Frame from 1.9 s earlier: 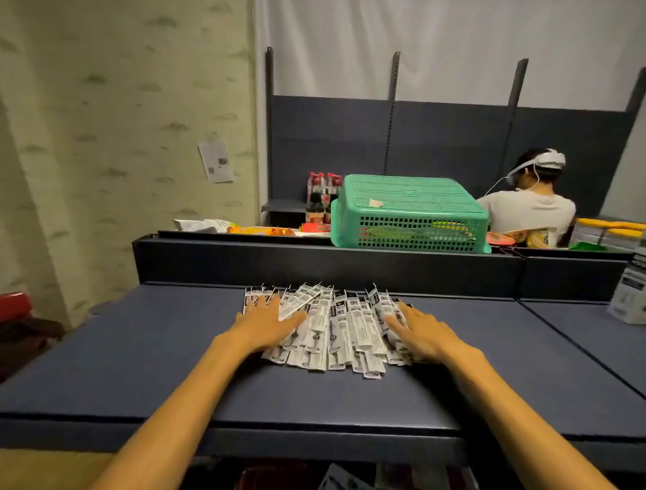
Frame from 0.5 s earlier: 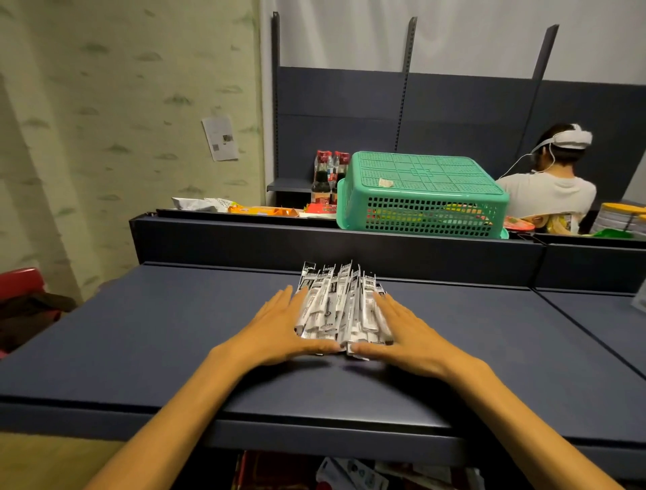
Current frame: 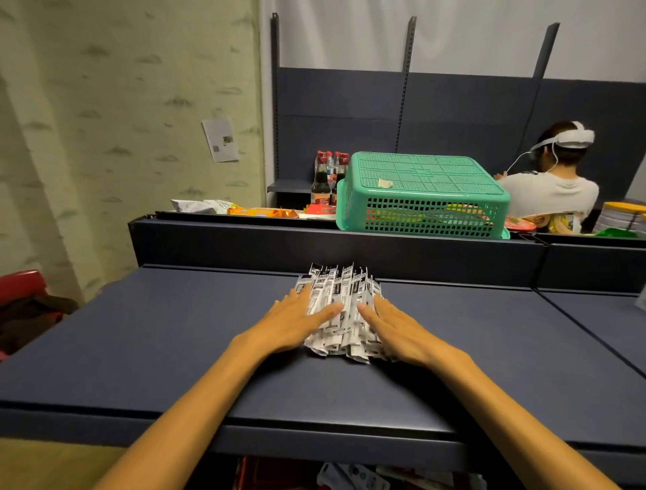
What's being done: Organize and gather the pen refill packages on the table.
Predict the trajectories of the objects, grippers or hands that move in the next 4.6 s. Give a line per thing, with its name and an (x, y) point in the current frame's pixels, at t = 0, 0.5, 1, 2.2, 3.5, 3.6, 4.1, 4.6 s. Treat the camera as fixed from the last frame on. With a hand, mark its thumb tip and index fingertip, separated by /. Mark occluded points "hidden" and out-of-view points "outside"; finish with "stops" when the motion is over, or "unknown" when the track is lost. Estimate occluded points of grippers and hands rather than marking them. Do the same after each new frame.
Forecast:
bunch of pen refill packages: (341, 311) (327, 308) (327, 308) (329, 306) (317, 278) (326, 275) (613, 326) outside
pile of pen refill packages: (341, 328) (327, 325) (327, 325) (343, 315) stops
left hand: (344, 306)/(313, 280) (334, 337)/(321, 283) (329, 329)/(313, 279) (354, 299)/(308, 292) (335, 276)/(313, 246) (340, 273)/(324, 246) (613, 351)/(594, 312) outside
right hand: (359, 307)/(373, 293) (325, 336)/(347, 287) (334, 354)/(352, 286) (380, 277)/(387, 252) (420, 284)/(426, 257) (426, 287)/(433, 258) outside outside

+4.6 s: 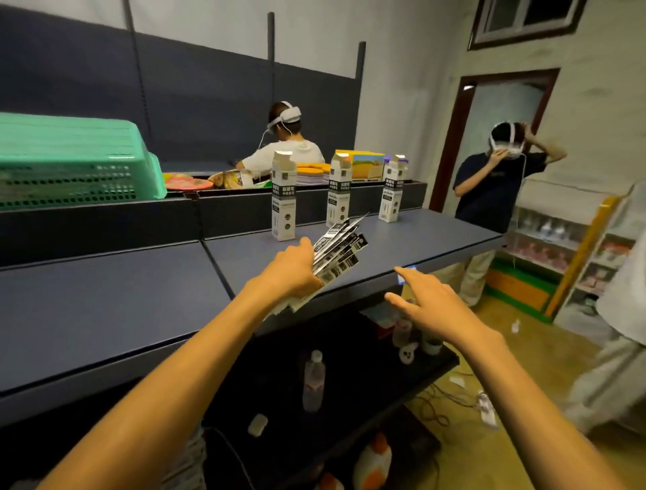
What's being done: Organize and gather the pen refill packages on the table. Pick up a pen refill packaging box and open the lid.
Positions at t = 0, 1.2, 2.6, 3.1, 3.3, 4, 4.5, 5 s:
bunch of pen refill packages: (319, 265) (267, 258) (264, 262) stops
white and black pen refill box: (284, 198) (284, 198) (281, 189) (242, 179) (237, 200) (232, 196) (227, 200) (229, 204)
pen refill package: hidden hidden hidden hidden hidden (269, 249) (291, 215) (316, 157)
left hand: (321, 279)/(312, 256) (280, 265)/(261, 253) (295, 195)/(277, 179) (256, 202)/(238, 171) (245, 220)/(231, 189) (239, 215)/(223, 184) (235, 219)/(220, 187) (236, 221)/(223, 188)
right hand: (385, 291)/(394, 262) (347, 229)/(337, 214) (320, 211)/(314, 192) (306, 215)/(297, 196) (291, 221)/(283, 211) (256, 235)/(275, 236) (287, 195)/(283, 201) (328, 151)/(328, 143)

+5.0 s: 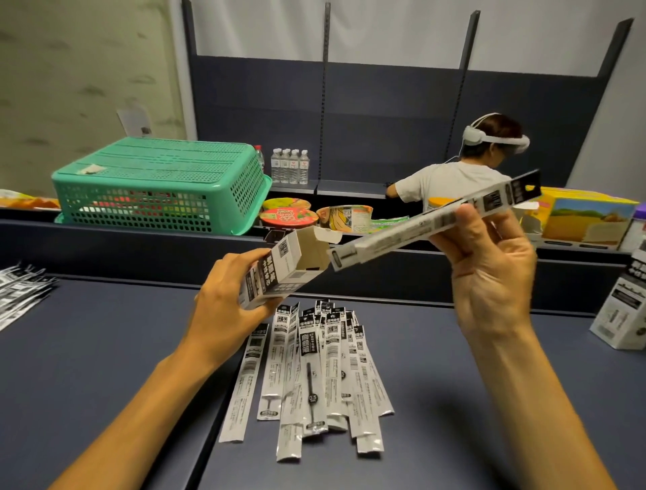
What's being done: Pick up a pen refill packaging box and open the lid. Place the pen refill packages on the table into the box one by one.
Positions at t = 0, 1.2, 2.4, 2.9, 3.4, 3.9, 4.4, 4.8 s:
white and black pen refill box: (284, 268) (296, 273) (284, 271) (284, 270) stops
pair of pen refill packages: hidden hidden (373, 350) (379, 363) (430, 218) (410, 248) (384, 226) (387, 224)
right hand: (464, 211)/(469, 194) (326, 277)/(329, 276) (373, 305)/(377, 314) (373, 311)/(374, 318) (491, 201)/(479, 181) (462, 225)/(446, 210) (437, 212)/(438, 189) (443, 213)/(447, 193)

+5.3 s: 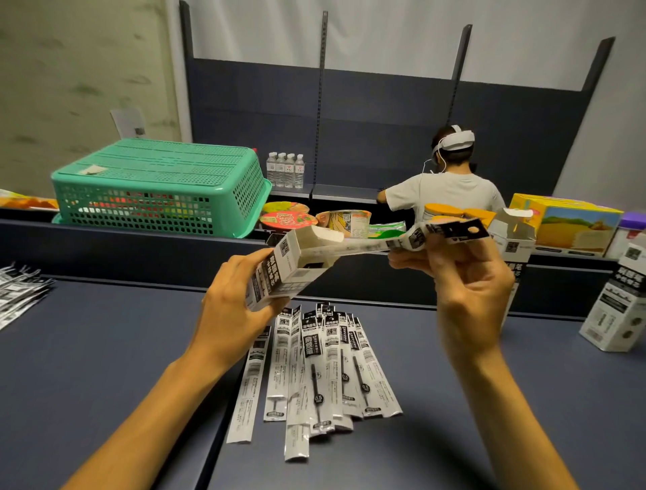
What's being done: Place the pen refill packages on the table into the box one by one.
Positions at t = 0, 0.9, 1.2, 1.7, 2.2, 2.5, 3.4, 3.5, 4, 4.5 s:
pair of pen refill packages: (378, 245) (327, 271) hidden hidden hidden hidden hidden hidden hidden hidden
pair of pen refill packages: hidden hidden hidden hidden (340, 363) (350, 354) (409, 236) (396, 236) (365, 245) (341, 263)
right hand: (432, 236)/(433, 212) (336, 276)/(329, 262) (329, 279)/(321, 284) (349, 304)/(356, 306) (329, 331)/(361, 341) (344, 319)/(357, 331) (433, 224)/(437, 215) (421, 224)/(428, 216) (391, 239)/(394, 229) (339, 268)/(341, 268)

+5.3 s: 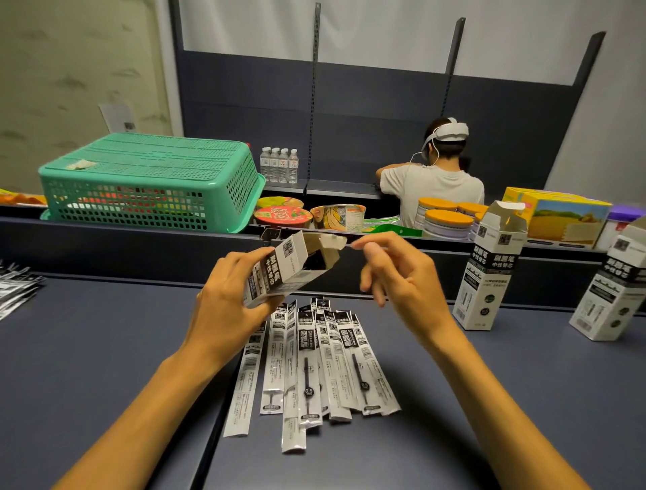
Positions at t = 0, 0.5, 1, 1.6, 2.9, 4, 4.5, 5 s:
pair of pen refill packages: (357, 364) (357, 364) (361, 360) (372, 339) (359, 249) (331, 292) (372, 250) (378, 241)
pen refill package: hidden hidden hidden (390, 370) (328, 332) stops
pen refill package: hidden hidden (399, 376) (393, 360) stops
right hand: (366, 245)/(353, 249) (338, 325)/(354, 319) (340, 331)/(351, 327) (365, 298)/(368, 302) (416, 218)/(424, 206) (346, 255)/(358, 221) (405, 223)/(412, 223) (431, 214)/(441, 216)

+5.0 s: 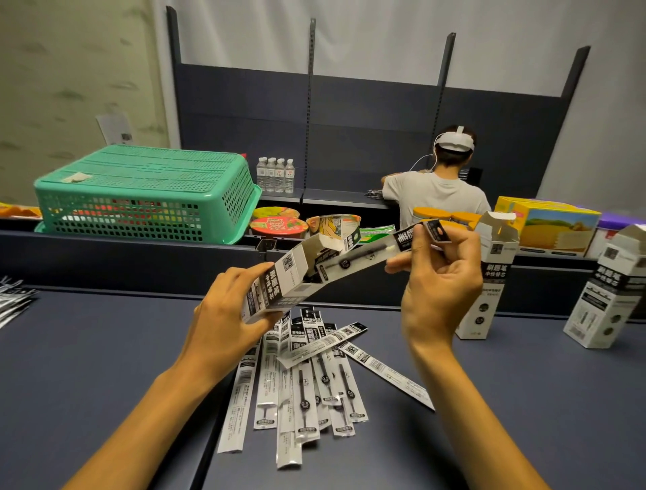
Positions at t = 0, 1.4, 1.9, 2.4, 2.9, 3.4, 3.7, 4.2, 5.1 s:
pair of pen refill packages: (371, 254) (322, 273) (320, 267) hidden hidden hidden hidden hidden hidden
pen refill package: (323, 345) (323, 345) (323, 345) (323, 345) (323, 345) (326, 353) (330, 354) (346, 320) (388, 381)
right hand: (423, 226)/(433, 228) (317, 288)/(314, 278) (329, 276)/(324, 272) (323, 284)/(317, 289) (356, 314)/(357, 314) (339, 341)/(341, 336) (344, 347)/(343, 334) (367, 313)/(369, 308) (346, 353)/(356, 345)

